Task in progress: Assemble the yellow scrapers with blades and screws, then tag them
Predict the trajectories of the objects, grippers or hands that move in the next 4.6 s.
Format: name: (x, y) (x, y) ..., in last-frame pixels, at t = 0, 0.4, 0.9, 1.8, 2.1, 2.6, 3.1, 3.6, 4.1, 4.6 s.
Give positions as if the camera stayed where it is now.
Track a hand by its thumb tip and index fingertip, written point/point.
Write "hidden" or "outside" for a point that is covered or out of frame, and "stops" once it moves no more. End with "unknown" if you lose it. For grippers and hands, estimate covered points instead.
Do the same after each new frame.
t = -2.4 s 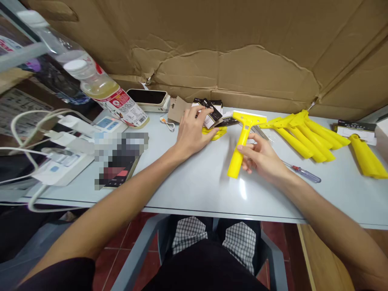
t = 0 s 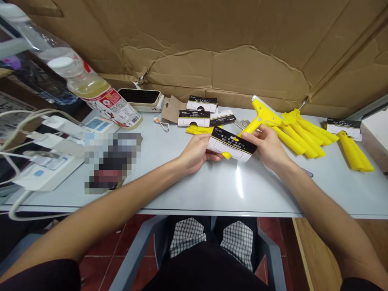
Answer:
yellow plastic scraper: (252, 128) (251, 126) (246, 130) (214, 164) (218, 164) (225, 167) (225, 163) (225, 172) stops
black and white cardboard tag: (232, 145) (235, 148) (232, 151) (224, 139) (219, 135) (222, 140) (226, 143) (227, 146) stops
left hand: (221, 140)/(223, 140) (220, 130)/(232, 142) (235, 156)/(231, 146) (228, 141)/(219, 131) (223, 138)/(215, 129) (224, 142)/(219, 129) (222, 143)/(220, 134) (216, 171)/(223, 169) (216, 155)/(228, 153) (218, 159)/(225, 147)
right hand: (239, 133)/(246, 131) (240, 135)/(249, 132) (239, 135)/(242, 137) (241, 133)/(241, 143) (228, 151)/(237, 130) (226, 165)/(227, 160) (216, 189)/(222, 181) (243, 180)/(237, 171) (221, 224)/(218, 198) (239, 202)/(234, 174)

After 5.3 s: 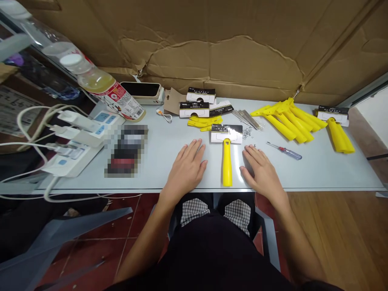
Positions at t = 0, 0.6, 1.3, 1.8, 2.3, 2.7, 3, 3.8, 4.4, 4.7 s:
yellow plastic scraper: (227, 155) (226, 155) (229, 164) (234, 157) (235, 154) (241, 161) (239, 171) (312, 188) (328, 148) (334, 133)
black and white cardboard tag: (226, 133) (226, 133) (227, 139) (228, 134) (227, 128) (230, 144) (229, 157) (306, 176) (323, 131) (330, 113)
left hand: (206, 163)/(208, 146) (205, 161)/(205, 147) (223, 135)/(220, 130) (223, 132)/(223, 132) (219, 128)/(205, 120) (223, 145)/(216, 138) (223, 156)/(220, 151) (223, 153)/(220, 153) (222, 149)/(220, 151) (221, 151)/(221, 153)
right hand: (242, 168)/(240, 151) (223, 160)/(230, 153) (230, 173)/(225, 158) (235, 170)/(230, 156) (230, 157)/(234, 143) (233, 144)/(234, 133) (225, 170)/(228, 159) (307, 192)/(300, 183) unknown

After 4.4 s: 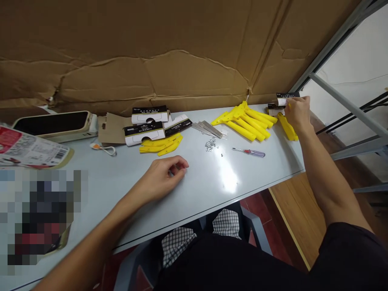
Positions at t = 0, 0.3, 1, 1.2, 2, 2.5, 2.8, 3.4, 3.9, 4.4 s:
yellow plastic scraper: (283, 140) (285, 124) stops
black and white cardboard tag: (275, 127) (277, 110) (271, 111) stops
yellow plastic scraper: hidden hidden hidden (257, 119) (215, 122) (194, 169) (194, 171) (193, 179) (195, 180) (191, 182)
left hand: (187, 170)/(187, 172) (186, 172)/(189, 173) (184, 174)/(188, 174) (185, 173)/(188, 173) (179, 156)/(178, 147) (178, 152)/(175, 149) (175, 149)/(175, 146) (180, 153)/(180, 149) (184, 154)/(185, 151) (183, 153)/(183, 153)

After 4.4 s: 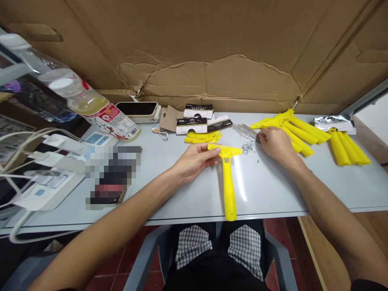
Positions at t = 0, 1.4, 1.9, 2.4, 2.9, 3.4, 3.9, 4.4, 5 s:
yellow plastic scraper: (228, 180) (229, 180) (228, 176) (227, 176) (227, 176) (227, 176) (229, 175) (222, 168) (222, 170)
metal scraper blade: (250, 133) (230, 138) (243, 129) stops
left hand: (224, 149)/(223, 150) (224, 157)/(221, 148) (221, 154)/(222, 150) (186, 120)/(203, 122) (194, 136)/(208, 136) (220, 154)/(222, 150) (219, 151)/(218, 140) (221, 145)/(221, 143) (221, 145)/(222, 145)
right hand: (263, 137)/(259, 140) (239, 140)/(235, 140) (254, 134)/(250, 139) (279, 131)/(252, 129) (294, 143)/(270, 135) (255, 151)/(252, 147) (237, 154)/(230, 149) (248, 132)/(243, 128) (255, 134)/(252, 135)

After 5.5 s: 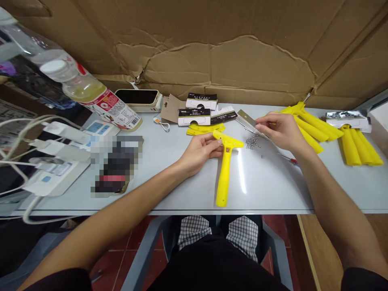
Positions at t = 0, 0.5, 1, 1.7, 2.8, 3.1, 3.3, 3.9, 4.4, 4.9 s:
metal scraper blade: (250, 121) (235, 136) (232, 139) (234, 136) (234, 149) (234, 150) (237, 150) (238, 126) (231, 141) (230, 141)
left hand: (225, 141)/(226, 140) (229, 143)/(231, 141) (229, 145)/(232, 143) (230, 146)/(232, 144) (231, 147)/(233, 146) (231, 147)/(233, 144) (231, 147)/(232, 144) (230, 148)/(231, 145) (230, 147)/(230, 143) (231, 148)/(231, 147)
right hand: (255, 127)/(252, 126) (240, 146)/(239, 141) (239, 150)/(237, 145) (239, 149)/(239, 143) (246, 144)/(245, 147) (239, 154)/(243, 152) (241, 152)/(247, 151) (244, 140)/(241, 141) (240, 146)/(239, 145) (240, 146)/(236, 142)

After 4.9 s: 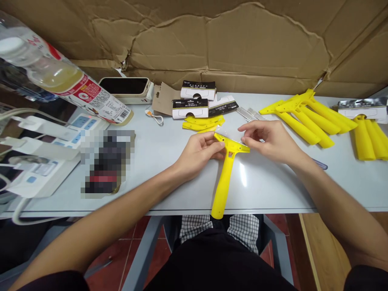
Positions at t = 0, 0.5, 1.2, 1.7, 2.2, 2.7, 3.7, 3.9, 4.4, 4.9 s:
yellow plastic scraper: (226, 172) (225, 171) (225, 171) (225, 173) (223, 175) (226, 174) (235, 169) (233, 167) (236, 167) (244, 151)
metal scraper blade: (231, 135) (236, 128) (230, 134) (228, 137) (224, 139) (226, 138) (227, 135) (227, 133) (229, 134) (242, 118)
left hand: (232, 144)/(231, 141) (231, 144)/(232, 139) (231, 142)/(230, 140) (231, 146)/(230, 143) (223, 138)/(226, 141) (223, 139)/(226, 140) (216, 135)/(217, 139) (216, 132)/(215, 135) (216, 133)/(217, 127) (202, 129)/(204, 129)
right hand: (242, 141)/(237, 136) (247, 134)/(247, 134) (240, 141)/(234, 138) (237, 145)/(232, 140) (237, 140)/(231, 137) (239, 144)/(239, 142) (236, 136)/(238, 135) (236, 135)/(239, 136) (241, 136)/(242, 120) (253, 119)/(260, 109)

